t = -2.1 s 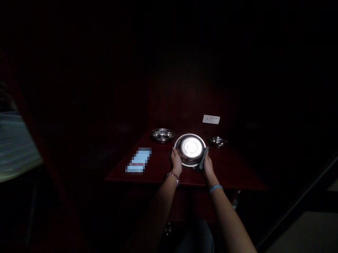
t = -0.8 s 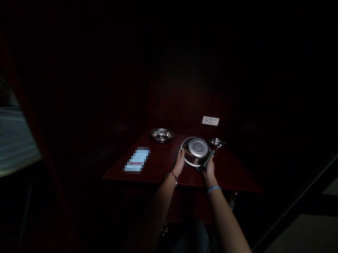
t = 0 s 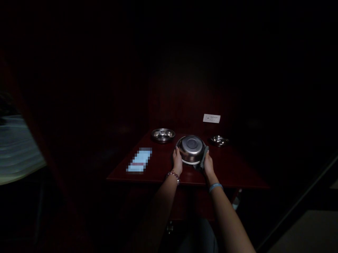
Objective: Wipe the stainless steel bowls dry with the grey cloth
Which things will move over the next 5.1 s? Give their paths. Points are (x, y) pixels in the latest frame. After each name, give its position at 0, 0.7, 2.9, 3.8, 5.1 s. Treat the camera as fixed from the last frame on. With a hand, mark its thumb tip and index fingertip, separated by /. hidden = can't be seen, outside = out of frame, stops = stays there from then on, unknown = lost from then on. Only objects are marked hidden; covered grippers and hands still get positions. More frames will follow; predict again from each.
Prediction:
right hand: (207, 150)/(201, 151) (207, 150)/(200, 150) (207, 149)/(199, 151) (208, 149)/(201, 151) (215, 152)/(208, 151)

